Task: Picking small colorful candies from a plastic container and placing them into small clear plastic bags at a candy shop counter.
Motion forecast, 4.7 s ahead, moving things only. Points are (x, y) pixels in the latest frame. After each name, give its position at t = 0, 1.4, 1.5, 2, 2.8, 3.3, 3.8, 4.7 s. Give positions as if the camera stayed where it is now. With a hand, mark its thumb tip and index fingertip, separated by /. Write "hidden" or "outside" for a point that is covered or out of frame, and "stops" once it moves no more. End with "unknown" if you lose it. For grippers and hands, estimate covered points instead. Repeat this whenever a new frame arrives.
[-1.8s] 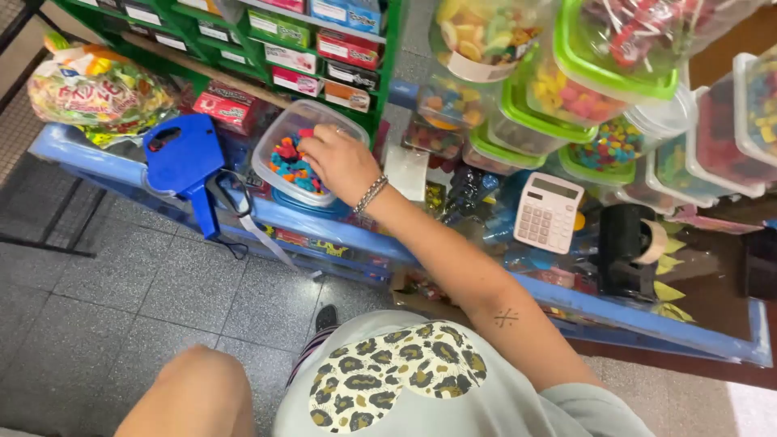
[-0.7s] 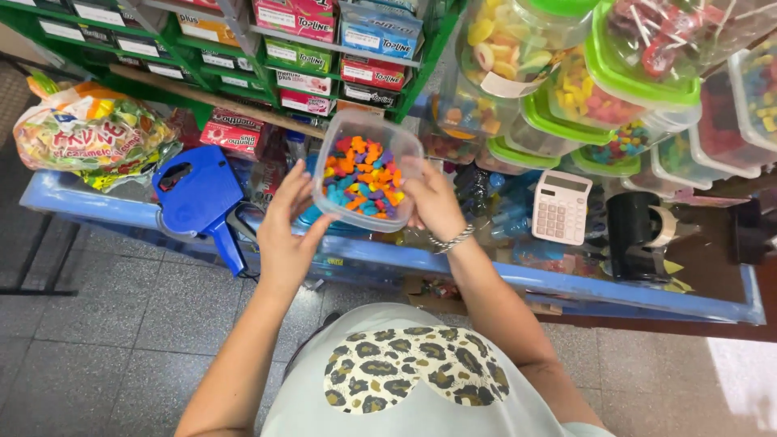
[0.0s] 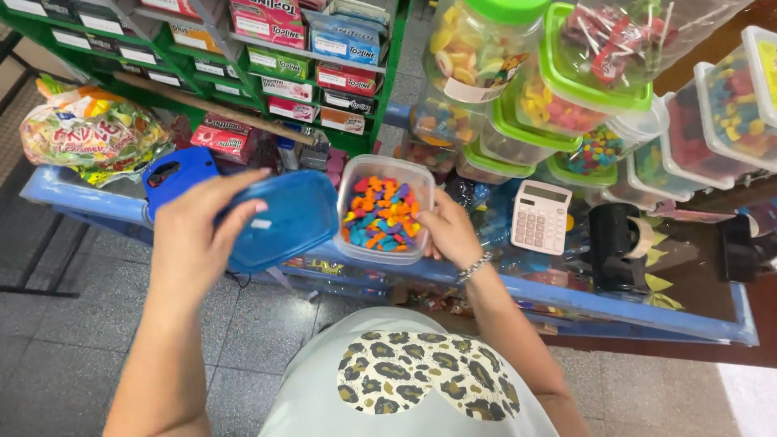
clear square tub of orange, blue and purple candies: (384, 211) (328, 215) (329, 215) (323, 201) (326, 205) (324, 211) (326, 237) (556, 274)
blue square lid: (279, 220) (329, 204) (330, 204) (326, 191) (330, 195) (327, 202) (326, 229) (573, 268)
left hand: (267, 204)/(270, 178) (339, 163)/(339, 155) (339, 164)/(339, 157) (325, 189)/(314, 154) (319, 190)/(316, 156) (304, 203)/(300, 176) (286, 217)/(302, 195) (558, 324)/(531, 219)
right hand: (420, 215)/(417, 195) (361, 211)/(371, 216) (361, 207)/(370, 213) (331, 187)/(341, 147) (335, 185)/(344, 153) (349, 201)/(359, 165) (332, 315)/(399, 221) (578, 317)/(601, 315)

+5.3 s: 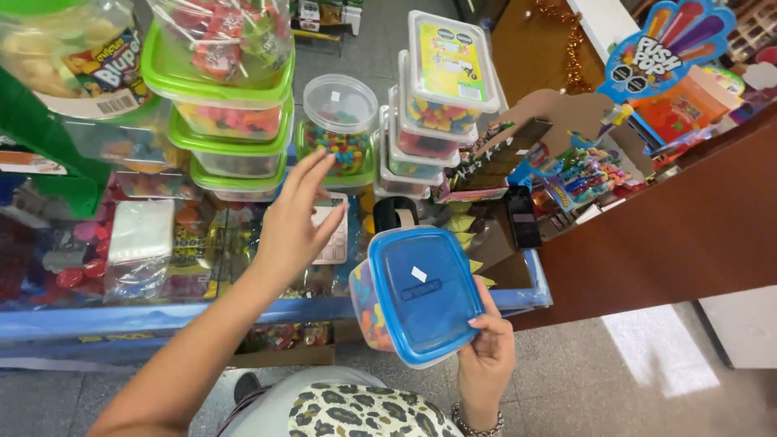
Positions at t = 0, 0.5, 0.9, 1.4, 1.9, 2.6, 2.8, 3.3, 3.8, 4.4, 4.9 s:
clear square tub of orange, blue and purple candies: (410, 300) (404, 317) (403, 312) (355, 240) (325, 173) (318, 140) (319, 133) (329, 138) (325, 145) (318, 154) (318, 154)
blue square lid: (425, 294) (417, 312) (413, 307) (361, 229) (334, 155) (329, 123) (331, 117) (338, 120) (339, 130) (340, 141) (340, 141)
round clear lidded jar of multicolored candies: (339, 125) (351, 123) (365, 150) (180, 276) (91, 322) (109, 312) (124, 308) (200, 264) (363, 81) (341, 86) (341, 86)
left hand: (343, 206)/(336, 161) (380, 136)/(330, 66) (383, 189)/(351, 101) (208, 305)/(102, 217) (122, 350)/outside (130, 340)/(15, 261) (142, 338)/(43, 255) (216, 305)/(155, 205) (389, 120)/(369, 44) (402, 123)/(366, 58) (406, 352)/(405, 325)
right hand: (458, 327)/(471, 326) (447, 345)/(461, 341) (445, 339)/(457, 335) (397, 262)/(410, 255) (368, 201)/(370, 189) (351, 166)/(347, 150) (356, 160)/(349, 146) (361, 161)/(363, 140) (389, 246)/(397, 225) (381, 314)/(380, 291) (375, 341)/(372, 328)

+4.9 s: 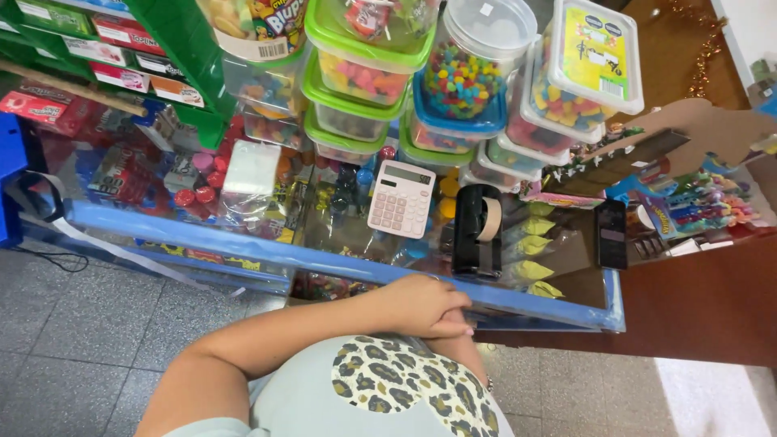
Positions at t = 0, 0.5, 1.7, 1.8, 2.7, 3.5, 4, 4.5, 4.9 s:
stack of green-lidded tubs topped by a lollipop jar: (367, 49) (367, 49) (373, 38) (370, 38) (465, 190) (513, 218) (418, 131) (368, 105) (360, 102)
green square lid: (345, 134) (345, 134) (345, 134) (345, 134) (345, 134) (328, 180) (264, 231) (242, 239) (245, 238)
clear square tub of multicolored gumdrops: (342, 149) (342, 149) (342, 149) (342, 149) (342, 149) (330, 190) (265, 238) (244, 245) (246, 244)
left hand: (466, 333)/(467, 308) (369, 246)/(374, 229) (311, 84)/(301, 69) (308, 88)/(298, 71) (319, 202)/(345, 182) (308, 222)/(309, 207) (240, 279)/(237, 262) (210, 287)/(208, 267) (211, 291)/(210, 266)
right hand: (429, 316)/(428, 303) (389, 271)/(402, 232) (407, 94)/(406, 74) (405, 98)/(403, 74) (448, 234)/(440, 210) (479, 261)/(467, 243) (425, 187)/(415, 174) (393, 157)/(382, 152) (386, 155)/(373, 151)

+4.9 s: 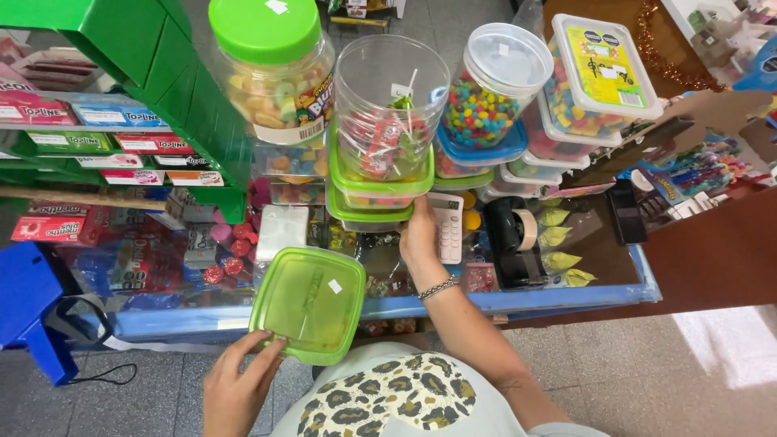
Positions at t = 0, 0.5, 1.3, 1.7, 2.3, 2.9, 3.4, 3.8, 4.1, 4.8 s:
green square lid: (308, 303) (308, 302) (316, 312) (205, 343) (153, 267) (118, 258) (156, 263) (160, 259) (154, 260) (128, 254)
clear square tub of multicolored gumdrops: (308, 308) (308, 305) (323, 325) (218, 356) (135, 276) (84, 258) (145, 268) (148, 268) (140, 272) (135, 298)
left hand: (283, 362)/(279, 339) (282, 356)/(280, 338) (314, 356)/(297, 353) (224, 375)/(196, 403) (162, 312)/(125, 313) (153, 343)/(130, 297) (168, 327)/(159, 308) (194, 317)/(176, 290) (196, 318)/(178, 282) (146, 289)/(145, 255)
right hand: (417, 189)/(403, 188) (418, 183)/(411, 178) (384, 218)/(401, 208) (384, 253)/(394, 234) (256, 253)/(260, 238) (191, 420)/(161, 409) (247, 353)/(238, 330) (204, 311)/(189, 281) (189, 310)/(182, 287) (155, 302)/(150, 261)

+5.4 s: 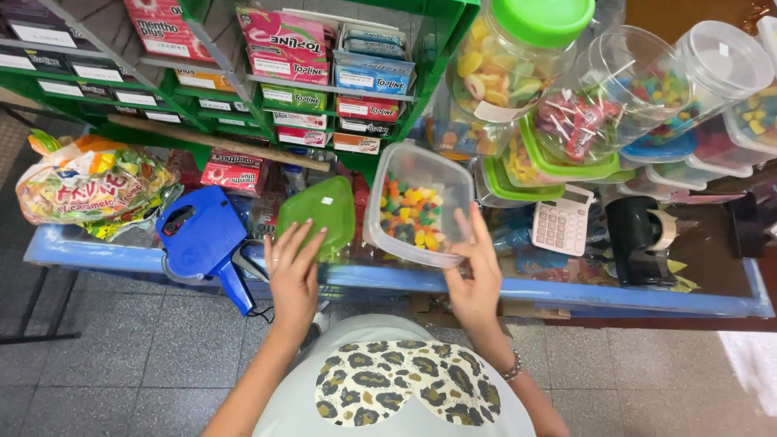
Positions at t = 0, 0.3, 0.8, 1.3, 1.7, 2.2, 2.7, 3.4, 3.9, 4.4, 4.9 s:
green square lid: (317, 218) (324, 231) (328, 255) (336, 258) hidden hidden hidden hidden hidden hidden hidden
clear square tub of multicolored gumdrops: (419, 204) (381, 207) (329, 207) stops
small clear plastic bag: hidden hidden hidden hidden hidden hidden (425, 233) (479, 261) (479, 236) (479, 236) hidden
small clear plastic bag: hidden hidden hidden hidden hidden hidden hidden hidden hidden (421, 231) (500, 235)
left hand: (314, 255)/(326, 233) (346, 277)/(348, 257) (317, 282)/(333, 264) (384, 280)/(396, 274) (394, 264)/(410, 249) (409, 264)/(424, 222) (410, 262)/(423, 215) (409, 262)/(422, 216) (411, 256)/(411, 246) (417, 252)/(413, 230) (415, 252)/(416, 222)
right hand: (440, 253)/(443, 258) (413, 246)/(413, 245) (366, 247)/(367, 235) (421, 236)/(424, 219) (426, 242)/(426, 241) (426, 241)/(431, 223) (424, 254)/(423, 248) (482, 280)/(480, 273) (434, 277)/(427, 265) (418, 242)/(415, 228) (513, 251)/(515, 254)

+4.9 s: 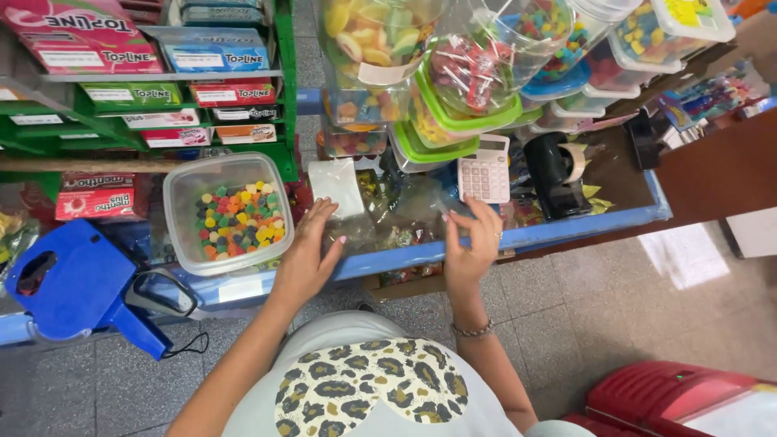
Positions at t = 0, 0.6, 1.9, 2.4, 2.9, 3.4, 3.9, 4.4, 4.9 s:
small clear plastic bag: (425, 203) (401, 202) hidden hidden hidden hidden hidden hidden hidden
small clear plastic bag: hidden hidden (348, 221) (407, 197) (406, 197) hidden hidden hidden hidden
small clear plastic bag: hidden hidden hidden hidden hidden (339, 211) (357, 227) (406, 201) (404, 195)
left hand: (342, 240)/(336, 207) (335, 237)/(336, 206) (329, 231)/(332, 202) (328, 232)/(332, 204) (326, 232)/(331, 202) (327, 234)/(332, 204) (329, 235)/(334, 205) (351, 242)/(332, 204) (342, 251)/(349, 219)
right hand: (443, 214)/(444, 217) (369, 269)/(356, 253) (352, 247)/(355, 247) (418, 217)/(421, 206) (351, 241)/(346, 230) (338, 217)/(340, 217) (360, 229)/(358, 228) (450, 215)/(447, 211) (405, 227)/(397, 215)

